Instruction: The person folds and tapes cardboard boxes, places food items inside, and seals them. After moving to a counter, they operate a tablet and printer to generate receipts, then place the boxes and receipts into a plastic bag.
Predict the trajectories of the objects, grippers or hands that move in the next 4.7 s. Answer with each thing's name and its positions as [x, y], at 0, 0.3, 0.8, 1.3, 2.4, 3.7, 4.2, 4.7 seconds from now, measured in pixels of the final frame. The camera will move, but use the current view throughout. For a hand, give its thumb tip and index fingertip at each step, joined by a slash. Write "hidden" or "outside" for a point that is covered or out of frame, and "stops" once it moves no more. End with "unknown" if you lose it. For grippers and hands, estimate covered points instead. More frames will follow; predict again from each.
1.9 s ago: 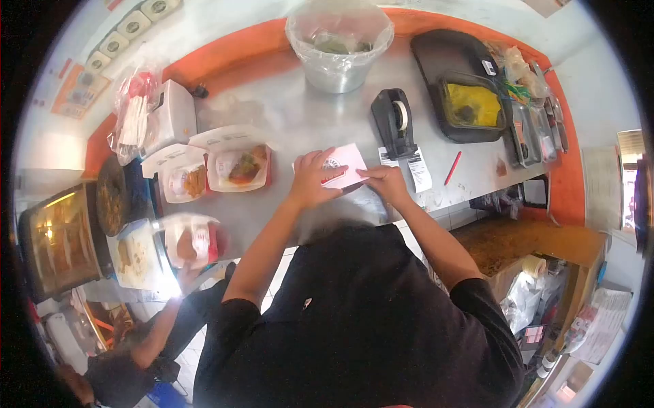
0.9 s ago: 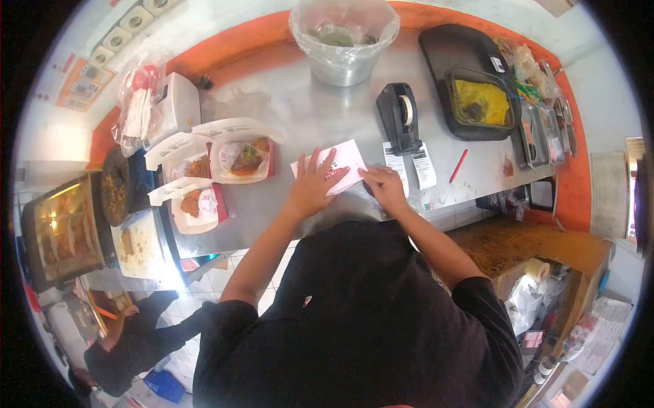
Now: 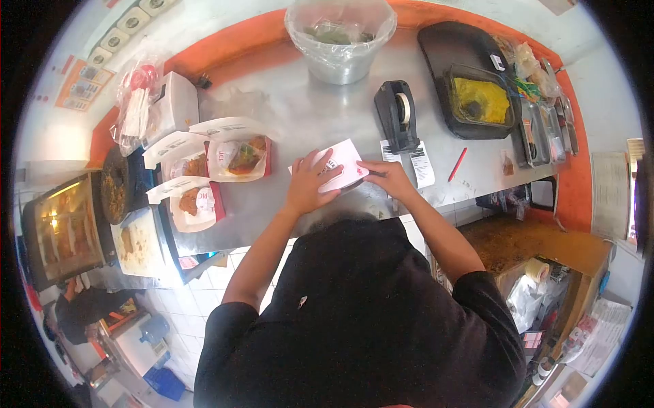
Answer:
pink and red cardboard meal box: [330, 169] [330, 171] [329, 169] [327, 169] [335, 163] [350, 155] stops
pink and red cardboard meal box: [239, 157] [239, 157] [239, 157] [239, 157] [239, 157] [239, 157] [273, 128] [278, 138]
left hand: [336, 192]/[342, 169] [335, 196]/[341, 172] [331, 195]/[341, 170] [335, 192]/[343, 170] [343, 188]/[345, 164] [195, 139]/[193, 125] [252, 149]/[242, 146] [250, 156]/[246, 157]
right hand: [365, 183]/[359, 164] [364, 187]/[357, 171] [364, 178]/[363, 164] [368, 174]/[365, 163] [384, 163]/[383, 162] [265, 123]/[265, 115] [304, 119]/[304, 114] [303, 126]/[306, 120]

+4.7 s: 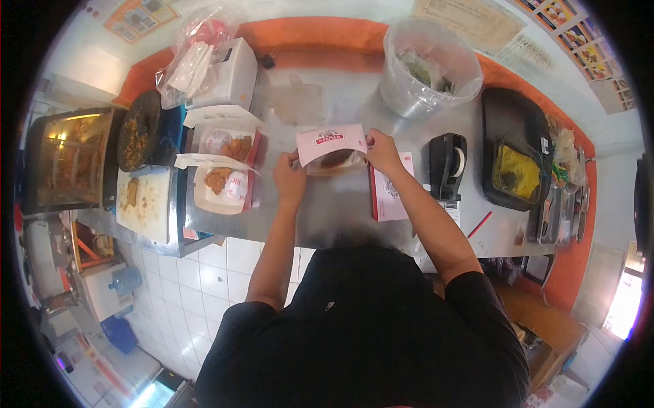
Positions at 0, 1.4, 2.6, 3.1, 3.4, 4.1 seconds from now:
pink and red cardboard meal box: [332, 149] [339, 147] [367, 177] [384, 184] [403, 183] [396, 194]
left hand: [302, 159]/[297, 158] [342, 172]/[349, 140] [376, 210]/[374, 163] [398, 205]/[389, 161] [423, 210]/[413, 174] [550, 235]/[557, 217]
right hand: [363, 148]/[369, 143] [368, 165]/[366, 154] [382, 197]/[395, 194] [430, 217]/[435, 218] [490, 252]/[492, 252] [561, 211]/[563, 209]

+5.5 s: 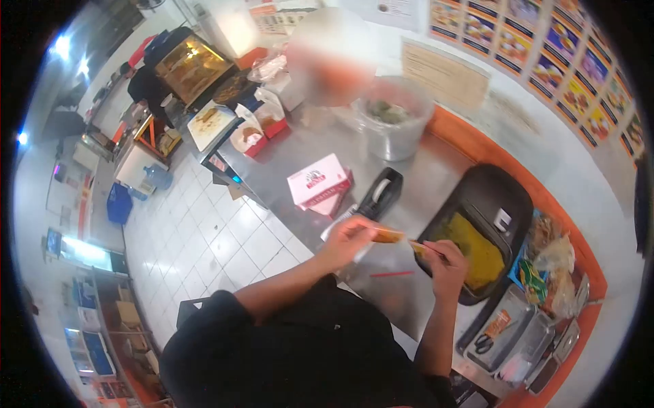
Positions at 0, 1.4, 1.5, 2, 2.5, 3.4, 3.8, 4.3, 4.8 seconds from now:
pink and red cardboard meal box: [248, 139] [256, 147] [257, 147] [267, 147] [262, 147] [253, 136] [260, 145] [256, 149] [253, 153]
small orange sauce packet: [385, 236] [234, 117] [234, 117] [234, 117] [234, 117] hidden hidden hidden hidden
small orange sauce packet: [419, 248] [273, 112] stops
clear packet of green garnish: hidden hidden hidden [236, 87] [208, 93] [205, 96] [205, 96] [205, 96] hidden
left hand: [372, 232]/[376, 231] [239, 144]/[243, 139] [239, 146]/[244, 142] [247, 151]/[250, 153] [247, 149]/[250, 152] [242, 148]/[239, 144] [242, 153]/[241, 148] [242, 150]/[242, 151] [240, 160]/[238, 157]
right hand: [426, 251]/[428, 245] [394, 124]/[401, 119] [398, 122]/[404, 120] [270, 114]/[274, 116] [241, 112]/[249, 113] [264, 133]/[266, 128] [283, 149]/[285, 142] [272, 154]/[278, 152] [269, 159]/[274, 156]

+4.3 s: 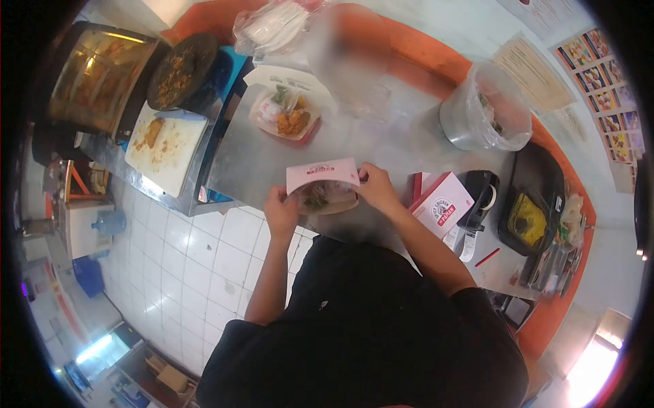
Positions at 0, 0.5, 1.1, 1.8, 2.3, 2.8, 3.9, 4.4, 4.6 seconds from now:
pink and red cardboard meal box: [324, 186] [318, 192] [319, 195] [319, 202] [322, 201] [343, 196] [460, 218] [484, 231] [495, 233]
left hand: [292, 192]/[289, 191] [290, 205]/[284, 202] [291, 210]/[285, 208] [301, 229]/[295, 204] [305, 230]/[303, 216] [336, 216]/[339, 187] [425, 227]/[435, 184] [455, 236]/[458, 191] [464, 233]/[471, 198]
right hand: [353, 184]/[363, 179] [348, 192]/[358, 187] [349, 195]/[360, 193] [349, 222]/[349, 190] [353, 219]/[345, 202] [363, 214]/[358, 202] [476, 237]/[476, 233] [456, 231]/[464, 243] [457, 273]/[462, 275]

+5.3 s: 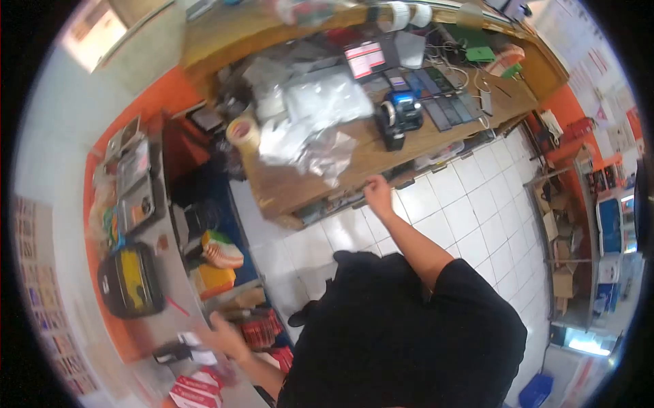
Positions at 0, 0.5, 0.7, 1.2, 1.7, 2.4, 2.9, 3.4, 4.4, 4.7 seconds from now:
long printed paper receipt: hidden [401, 101] [401, 101] [401, 101] [401, 101] [401, 102] [401, 94] [401, 92] [412, 85] [408, 107]
left hand: [212, 317]/[196, 318] [373, 145]/[370, 138] stops
right hand: [368, 186]/[369, 180] [437, 116]/[440, 110] [427, 102]/[426, 98] [444, 122]/[445, 115] [436, 115]/[438, 105] [410, 103]/[411, 94] [409, 86]/[412, 78] [409, 81]/[412, 75] [421, 81]/[422, 78] [418, 112]/[420, 110]

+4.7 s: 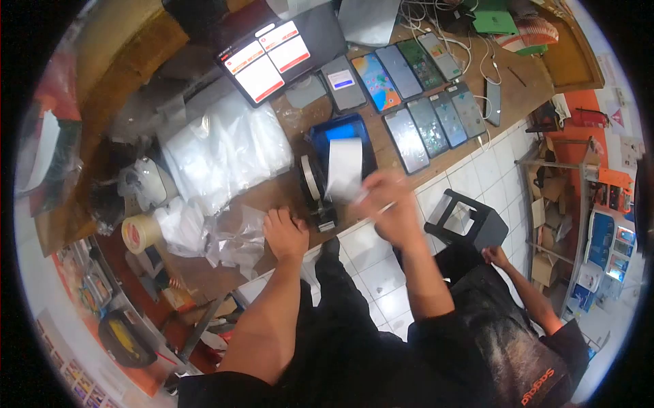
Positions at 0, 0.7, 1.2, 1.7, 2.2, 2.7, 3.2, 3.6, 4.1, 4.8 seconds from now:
long printed paper receipt: [344, 170] outside outside outside outside stops
short printed paper receipt: hidden [344, 138] [344, 138] [344, 138] [344, 138] [344, 138] [348, 132] [350, 125] [306, 255] [374, 120]
right hand: [356, 211]/[361, 207] outside outside outside [440, 7]/outside [358, 137]/[360, 114] [358, 141]/[365, 138] [361, 132]/[366, 128] [331, 256]/[319, 243] [357, 98]/[348, 81]

